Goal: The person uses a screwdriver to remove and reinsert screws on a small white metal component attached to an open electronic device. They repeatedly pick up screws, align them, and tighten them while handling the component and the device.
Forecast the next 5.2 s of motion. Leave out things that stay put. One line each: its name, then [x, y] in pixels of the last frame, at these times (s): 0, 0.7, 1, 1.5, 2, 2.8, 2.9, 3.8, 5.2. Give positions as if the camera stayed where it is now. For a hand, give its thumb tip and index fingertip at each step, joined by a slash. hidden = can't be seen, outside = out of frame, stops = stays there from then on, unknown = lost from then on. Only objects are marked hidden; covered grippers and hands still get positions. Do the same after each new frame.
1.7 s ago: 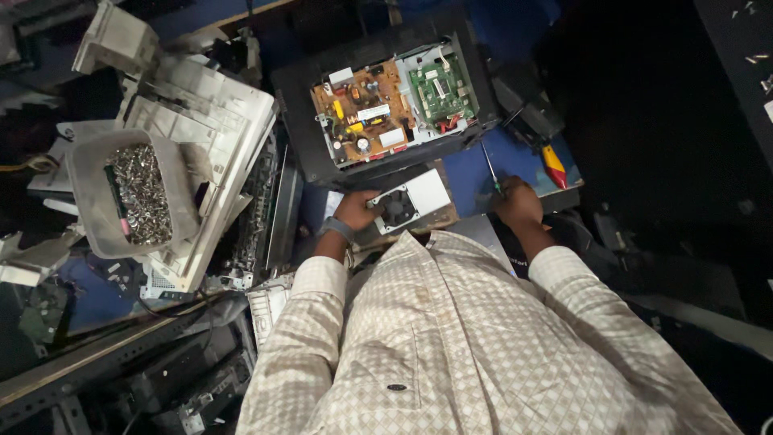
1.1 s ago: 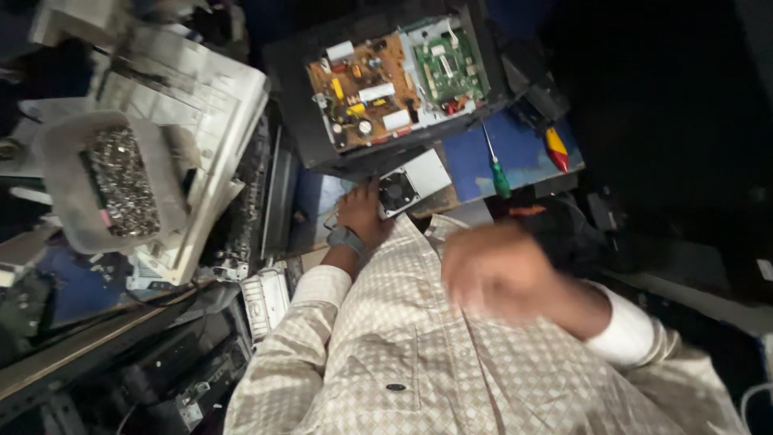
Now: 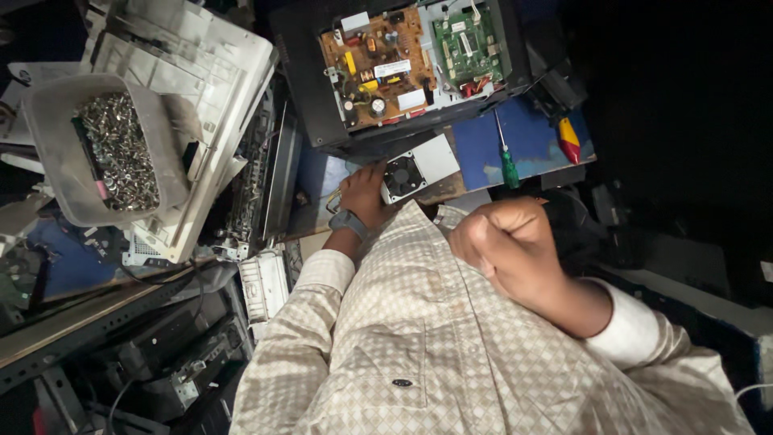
black plastic cover piece: [553, 73] [553, 73] [553, 73] [553, 73] [553, 73] [537, 73] [532, 77] [551, 45] [517, 26]
yellow-handled paintbrush: [566, 133] [566, 133] [566, 133] [566, 133] [566, 133] [566, 133] [566, 133] [566, 133] [562, 97]
left hand: [397, 210]/[384, 159] [394, 212]/[383, 160] [397, 204]/[380, 162] [389, 199]/[384, 166] [384, 197]/[383, 177] [380, 197]/[381, 171] [379, 195]/[379, 168] [387, 203]/[388, 171] [396, 206]/[395, 164]
right hand: [477, 223]/[490, 266] [468, 182]/[460, 183] [450, 201]/[459, 161] [458, 207]/[456, 168] [451, 205]/[452, 169] [533, 132]/[579, 98] [526, 132]/[571, 103] [570, 80]/[603, 63] [560, 145]/[574, 134]

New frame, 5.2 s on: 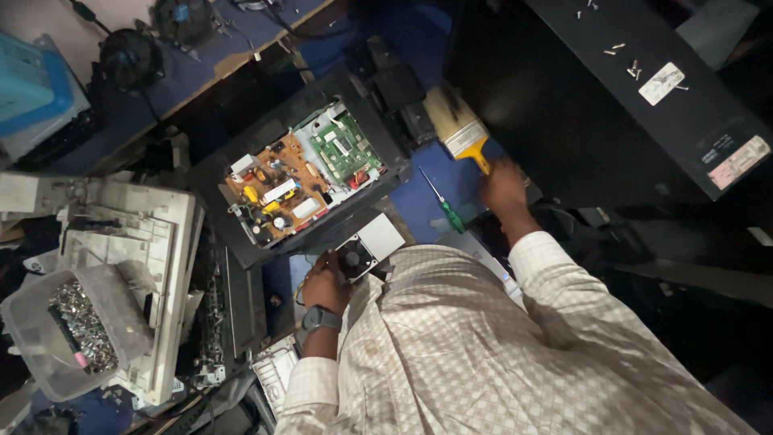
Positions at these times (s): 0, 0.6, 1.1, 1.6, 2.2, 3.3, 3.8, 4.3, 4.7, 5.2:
yellow-handled paintbrush: [465, 138] [515, 172] [445, 98] [444, 98] [445, 107] stops
square perforated metal fan grille: hidden [454, 140] [454, 140] [454, 140] [475, 201] [325, 273] [339, 266] [345, 266] [350, 261] [353, 259]
left hand: [348, 285]/[333, 249] [349, 284]/[333, 249] [350, 285]/[333, 253] [353, 289]/[332, 251] [347, 284]/[329, 249] [332, 284]/[319, 267] [329, 276]/[325, 267] [330, 279]/[319, 261] stops
right hand: [484, 176]/[493, 163] [522, 214]/[533, 197] [464, 133]/[461, 121] [454, 171]/[465, 141] [479, 220]/[487, 190] [349, 283]/[325, 245] [362, 257]/[357, 240] stops

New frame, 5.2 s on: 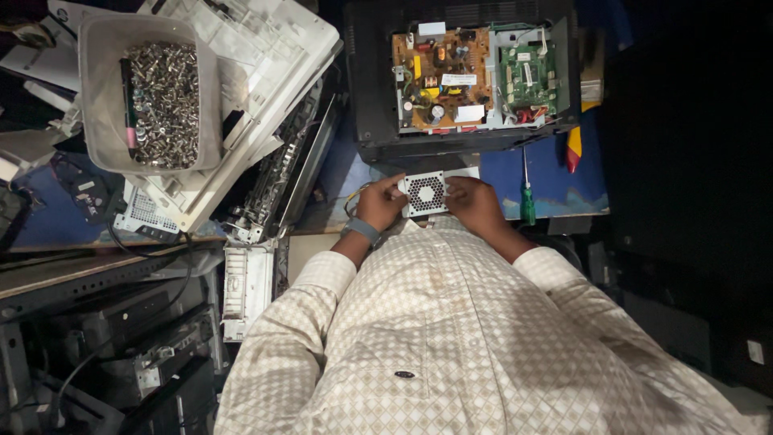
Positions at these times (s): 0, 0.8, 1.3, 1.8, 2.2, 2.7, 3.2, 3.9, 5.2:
green-handled screwdriver: [527, 187] [530, 195] [494, 217] [478, 215] [475, 216] [464, 214] [460, 212] hidden [502, 223]
square perforated metal fan grille: [425, 193] [427, 197] [438, 184] stops
left hand: [406, 198]/[403, 175] [415, 199]/[416, 189] [495, 213]/[504, 216] [479, 203]/[487, 213] [477, 204]/[485, 218] [466, 199]/[472, 213] [466, 195]/[479, 198] [477, 219]/[487, 210] [446, 231]/[446, 224]
right hand: [447, 198]/[448, 180] [528, 195]/[545, 189] [510, 234]/[514, 214] [673, 185]/[674, 182] outside outside outside [489, 216]/[479, 213] [499, 241]/[501, 244]

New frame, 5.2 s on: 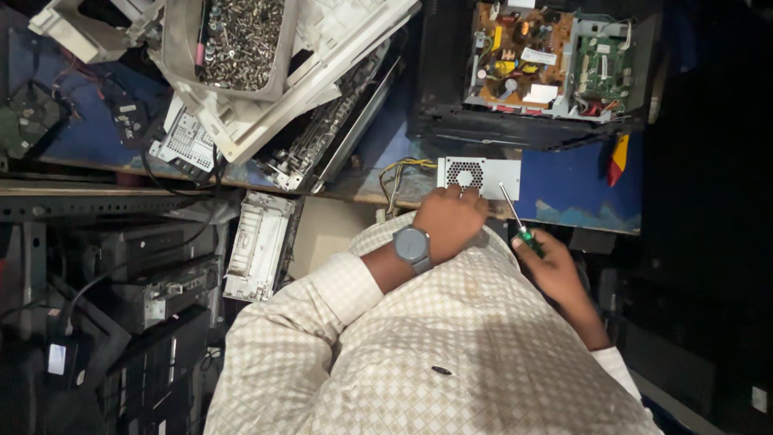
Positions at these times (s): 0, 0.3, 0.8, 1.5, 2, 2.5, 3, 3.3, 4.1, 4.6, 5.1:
green-handled screwdriver: [521, 227] [519, 228] [517, 227] [514, 224] [518, 225] [514, 226] [513, 227] [513, 227] [519, 226] [544, 206] [527, 192]
small silver screw: hidden hidden hidden hidden hidden [469, 174] [470, 180] [471, 181] [470, 184] [469, 200] [472, 199]
left hand: [470, 218]/[471, 211] [476, 223]/[474, 217] [476, 224]/[476, 218] [477, 218]/[482, 209] [480, 203]/[480, 195] [462, 173]/[469, 167] [464, 178]/[471, 175] [464, 179]/[472, 176] [464, 185]/[472, 181] [462, 204]/[469, 200] [477, 210]/[481, 206]
right hand: [516, 242]/[516, 247] [514, 242]/[512, 245] [512, 243]/[512, 249] [510, 240]/[507, 243] [515, 238]/[510, 234] [515, 243]/[516, 227] [512, 243]/[514, 228] [512, 243]/[512, 227] [531, 237]/[522, 230] [553, 210]/[571, 196] [530, 199]/[550, 180]

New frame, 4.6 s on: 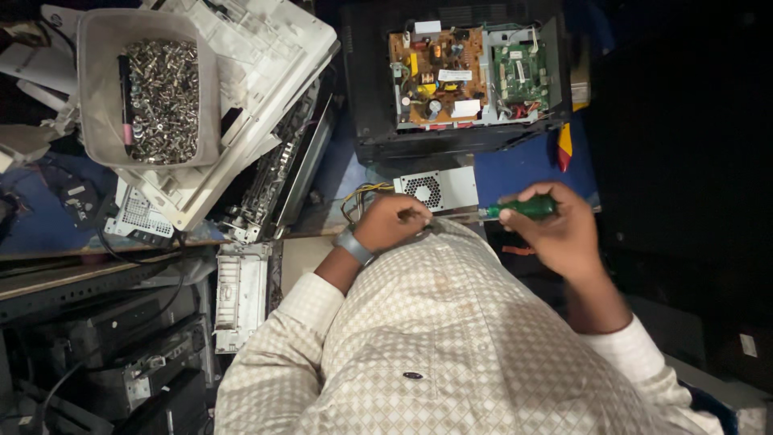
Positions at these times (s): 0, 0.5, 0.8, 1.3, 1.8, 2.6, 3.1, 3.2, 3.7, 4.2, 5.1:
green-handled screwdriver: [495, 211] [475, 203] [499, 205] [505, 205] [501, 202] [496, 207] [495, 210] [496, 209] [492, 212] [482, 202] [483, 195]
left hand: [424, 221]/[430, 216] [441, 223]/[445, 218] [430, 214]/[437, 211] [419, 201]/[426, 198] [417, 204]/[425, 199] [426, 215]/[435, 207] [432, 221]/[441, 211] [432, 219]/[441, 209] [435, 223]/[443, 213] [440, 216]/[442, 208] [440, 205]/[447, 198]
right hand: [504, 213]/[518, 197] [478, 209]/[493, 188] [508, 206]/[525, 190] [527, 207]/[546, 194] [523, 205]/[542, 192] [508, 210]/[528, 198] [505, 214]/[525, 201] [506, 215]/[526, 202] [502, 216]/[522, 203] [480, 212]/[495, 191] [476, 206]/[481, 182]

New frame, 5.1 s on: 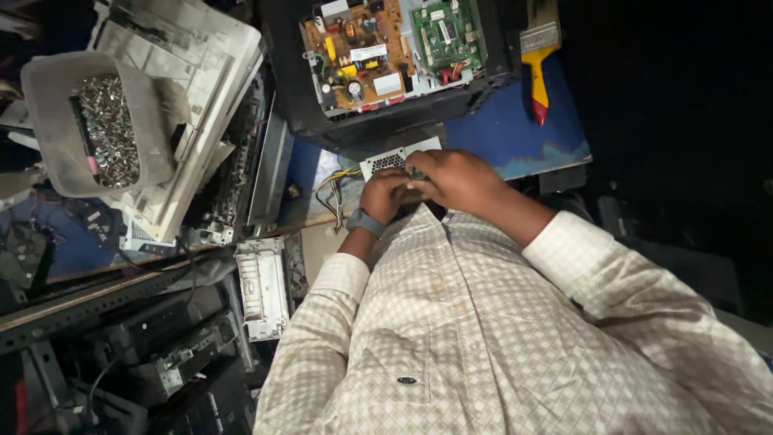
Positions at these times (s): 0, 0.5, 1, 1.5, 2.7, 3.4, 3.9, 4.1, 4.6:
square perforated metal fan grille: [388, 166] [388, 166] [390, 168] [399, 176] stops
right hand: [413, 187]/[413, 163] [413, 193]/[417, 174] [419, 183]/[415, 174] [424, 182]/[424, 173] [419, 167]/[419, 165] [420, 173]/[423, 170] [423, 177]/[427, 171] [430, 182]/[429, 171] [430, 186]/[432, 174]

